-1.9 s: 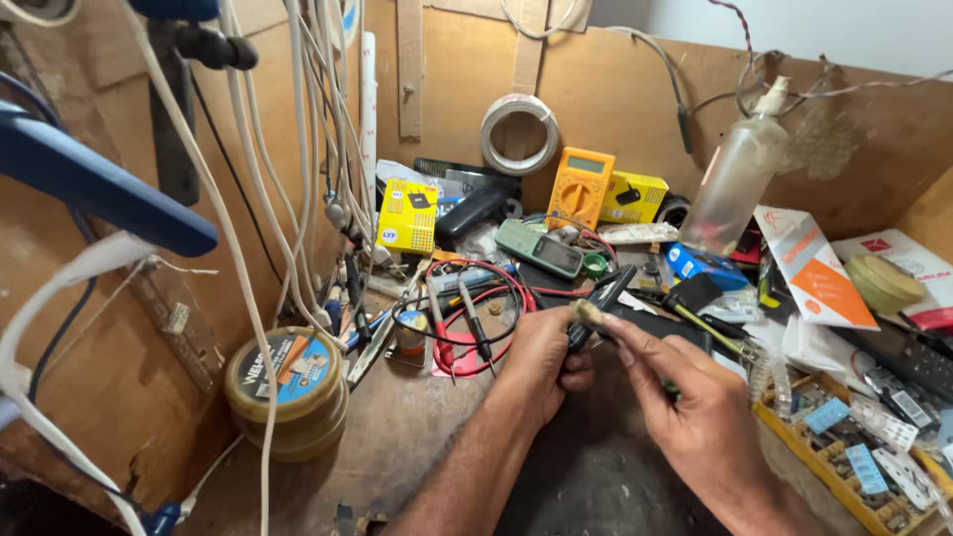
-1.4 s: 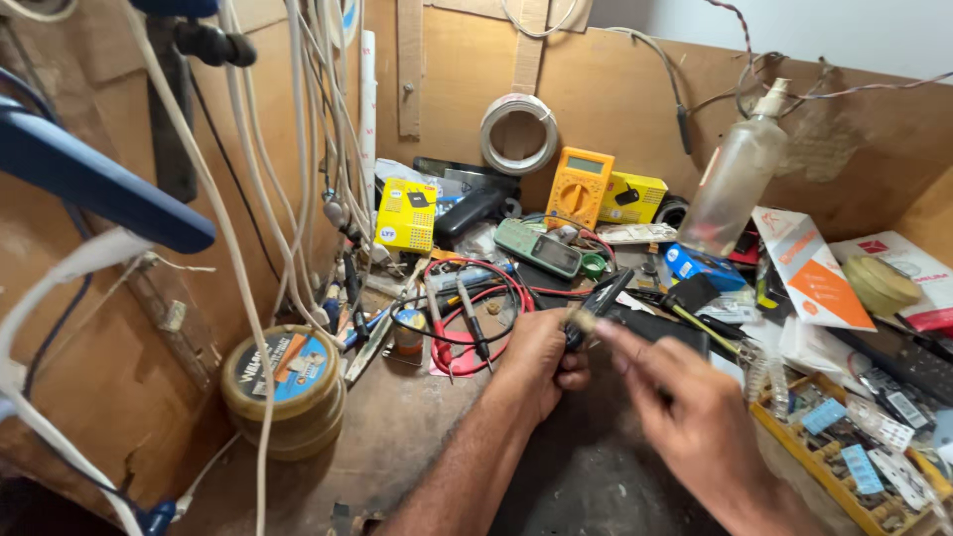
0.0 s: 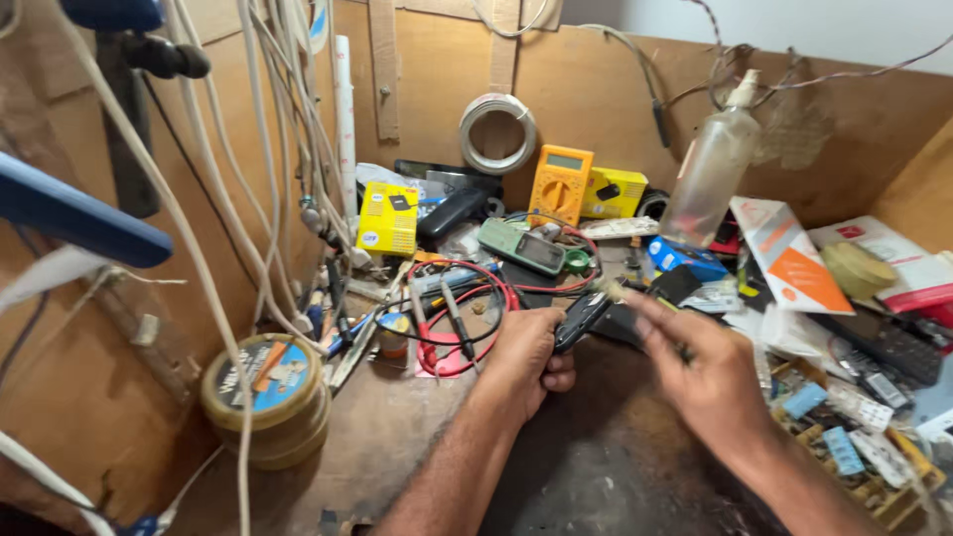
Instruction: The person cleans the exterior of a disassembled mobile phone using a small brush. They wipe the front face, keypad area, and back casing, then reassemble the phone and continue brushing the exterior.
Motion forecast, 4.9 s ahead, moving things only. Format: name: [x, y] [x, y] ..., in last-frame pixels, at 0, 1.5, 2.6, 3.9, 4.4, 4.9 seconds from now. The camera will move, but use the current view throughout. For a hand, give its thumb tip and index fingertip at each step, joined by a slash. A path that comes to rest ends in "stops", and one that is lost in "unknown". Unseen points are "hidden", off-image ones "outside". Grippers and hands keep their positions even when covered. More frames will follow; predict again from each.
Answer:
black mobile phone body: [581, 320] [585, 294] [528, 304] [528, 294] [525, 306] [518, 306]
white and green toothbrush: [648, 316] [679, 294] [585, 351] [590, 381] [598, 365] [580, 351]
left hand: [564, 317]/[557, 331] [563, 289]/[573, 310] [496, 260]/[534, 281] [477, 259]/[560, 280] [476, 266]/[537, 288] [465, 270]/[524, 284]
right hand: [644, 329]/[632, 294] [682, 310]/[680, 281] [587, 372]/[581, 327] [584, 392]/[575, 351] [596, 365]/[594, 330] [585, 374]/[579, 331]

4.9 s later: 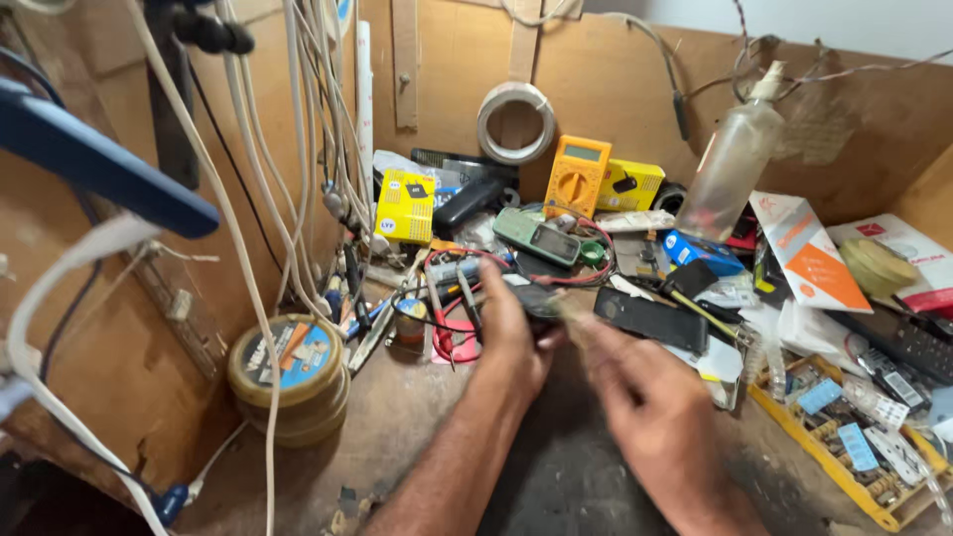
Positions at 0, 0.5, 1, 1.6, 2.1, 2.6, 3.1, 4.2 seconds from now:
black mobile phone body: [532, 298] [559, 302] [584, 336] [565, 268] [551, 289] [531, 310] [508, 335] [508, 335]
black phone back cover: [651, 320] [651, 320] [651, 320] [651, 320] [648, 310] [621, 328] [628, 314] [614, 348]
white and green toothbrush: [596, 342] [638, 339] [650, 297] [685, 354] [677, 305] [684, 299] [683, 298] [632, 332]
left hand: [480, 261]/[538, 277] [529, 265]/[563, 274] [574, 283]/[592, 290] [593, 292]/[565, 262] [578, 318]/[524, 271] [571, 291]/[560, 268] [599, 282]/[548, 248] [599, 320]/[614, 282]
right hand: [600, 365]/[595, 323] [632, 361]/[632, 326] [645, 309]/[643, 286] [687, 348]/[673, 332] [649, 341]/[674, 280] [653, 322]/[675, 299] [649, 320]/[658, 298] [641, 354]/[615, 311]

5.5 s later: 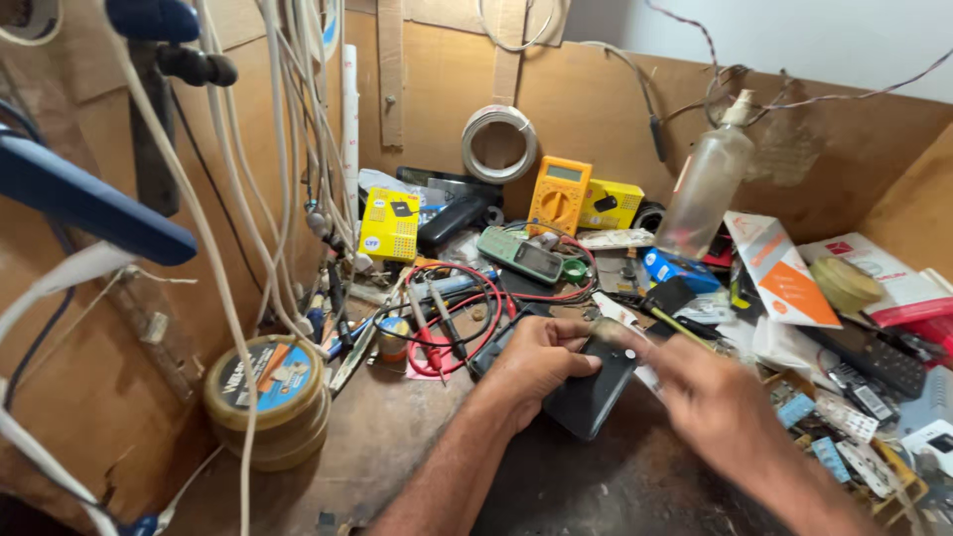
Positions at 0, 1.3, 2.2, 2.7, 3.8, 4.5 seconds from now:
black phone back cover: [593, 384] [597, 372] [594, 374] [592, 363] [565, 323] [555, 310]
white and green toothbrush: [640, 348] [636, 323] [635, 333] [634, 341] [608, 359] [610, 359]
left hand: [595, 367]/[609, 338] [597, 351]/[611, 324] [592, 353]/[604, 308] [589, 355]/[599, 312] [533, 280]/[572, 279] [510, 271]/[564, 266]
right hand: [659, 376]/[625, 332] [654, 354]/[635, 312] [645, 368]/[615, 322] [653, 365]/[648, 349] [613, 377]/[602, 344] [619, 387]/[619, 363]

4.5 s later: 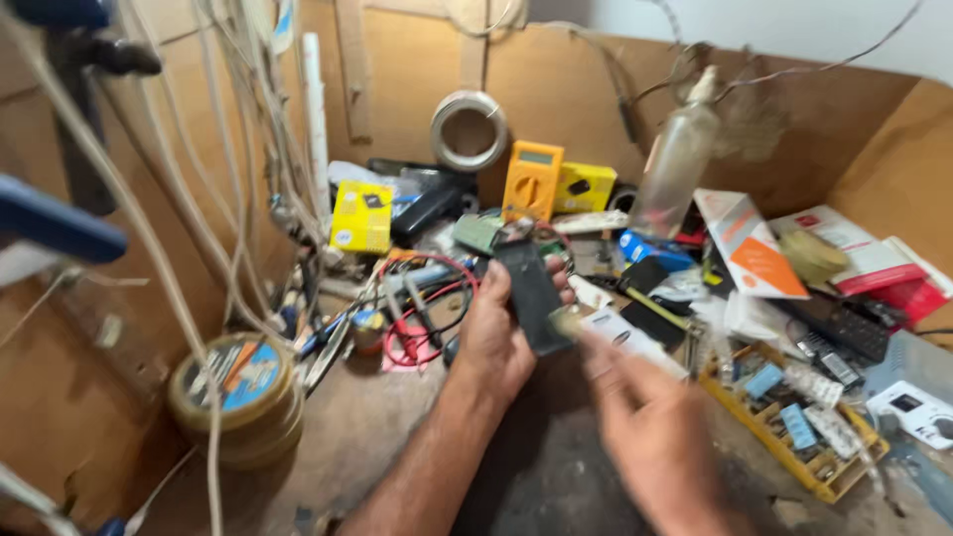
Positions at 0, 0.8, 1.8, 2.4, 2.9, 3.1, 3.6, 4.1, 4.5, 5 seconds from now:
black phone back cover: [535, 296] [536, 301] [561, 313] [575, 321] [599, 353] [604, 354] [610, 340] [613, 328] [607, 323] [633, 325]
white and green toothbrush: [588, 342] [603, 365] [608, 367] [592, 320] [672, 309] [671, 313] [653, 325] [670, 323] [663, 326] [700, 300]
left hand: [489, 260]/[543, 253] [494, 268]/[526, 254] [521, 277]/[549, 260] [544, 278]/[575, 260] [589, 293]/[630, 326] [590, 301]/[633, 333] [604, 353]/[613, 320] [600, 346]/[613, 308] [596, 342]/[612, 299] [630, 359]/[620, 300]
right hand: [597, 370]/[597, 346] [600, 377]/[592, 344] [609, 386]/[601, 353] [594, 331]/[593, 309] [660, 325]/[660, 321] [653, 323]/[657, 314] [647, 351]/[641, 316] [658, 351]/[654, 324] [679, 339]/[676, 315] [675, 323]/[669, 307]

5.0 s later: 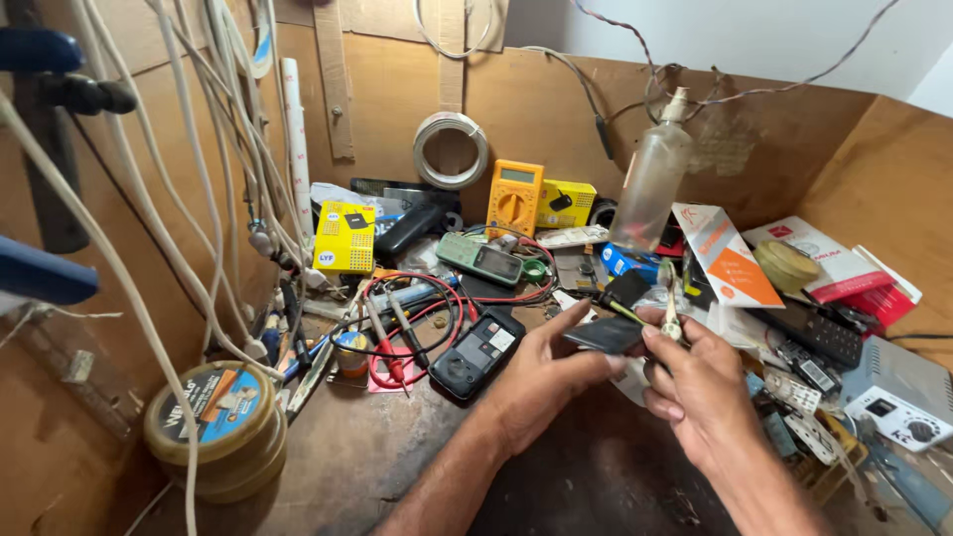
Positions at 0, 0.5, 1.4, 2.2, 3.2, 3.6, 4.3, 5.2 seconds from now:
black mobile phone body: [476, 354] [476, 354] [476, 354] [476, 354] [476, 354] [476, 354] [476, 354] [498, 329]
black phone back cover: [608, 337] [610, 346] [601, 351] [585, 368] [586, 374] [578, 363] [579, 341] [600, 335]
white and green toothbrush: [672, 310] [641, 326] [633, 331] [620, 330] [614, 334] [612, 382] [633, 355] [633, 355]
left hand: [604, 372]/[594, 312] [560, 307]/[612, 329] [595, 373]/[602, 329] [585, 367]/[590, 321] [579, 365]/[587, 325] [556, 335]/[572, 325] [548, 319]/[565, 306] [479, 335]/[463, 320]
right hand: [648, 333]/[642, 317] [626, 352]/[620, 331] [632, 359]/[617, 321] [604, 362]/[593, 322] [613, 364]/[598, 328] [629, 405]/[614, 369] [573, 397]/[609, 341] [589, 378]/[622, 345]

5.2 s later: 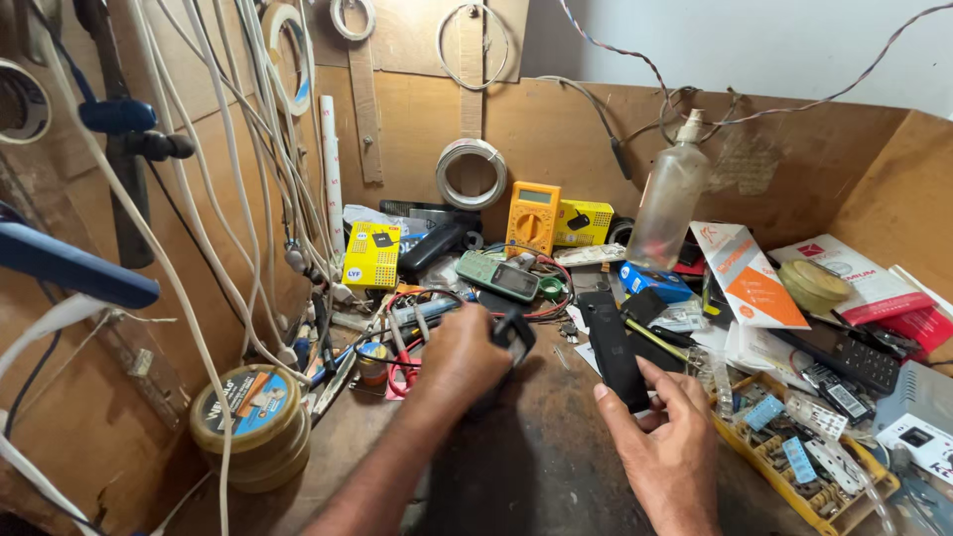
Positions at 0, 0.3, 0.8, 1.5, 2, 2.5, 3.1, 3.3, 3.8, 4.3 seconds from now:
black mobile phone body: [506, 342] [497, 311] [515, 359] [503, 362] [510, 364] [519, 358] [532, 362] [553, 348] [532, 352] [504, 341]
black phone back cover: [614, 351] [619, 349] [597, 357] [527, 357] [522, 357] [527, 354] [535, 359] [555, 345] [530, 347] [505, 328]
left hand: [498, 349]/[484, 335] [503, 324]/[506, 305] [502, 322]/[502, 320] [493, 319]/[503, 310] [511, 336]/[501, 308] [495, 304]/[505, 294] [519, 324]/[517, 304] [552, 362]/[533, 321] [528, 344]/[496, 318] [547, 355]/[522, 334]
right hand: [602, 393]/[636, 362] [606, 392]/[642, 362] [588, 401]/[622, 364] [516, 398]/[552, 361] [511, 404]/[551, 346] [550, 387]/[558, 381] [546, 383]/[556, 368] [563, 369]/[570, 352] [569, 370]/[582, 356] [579, 364]/[583, 377]

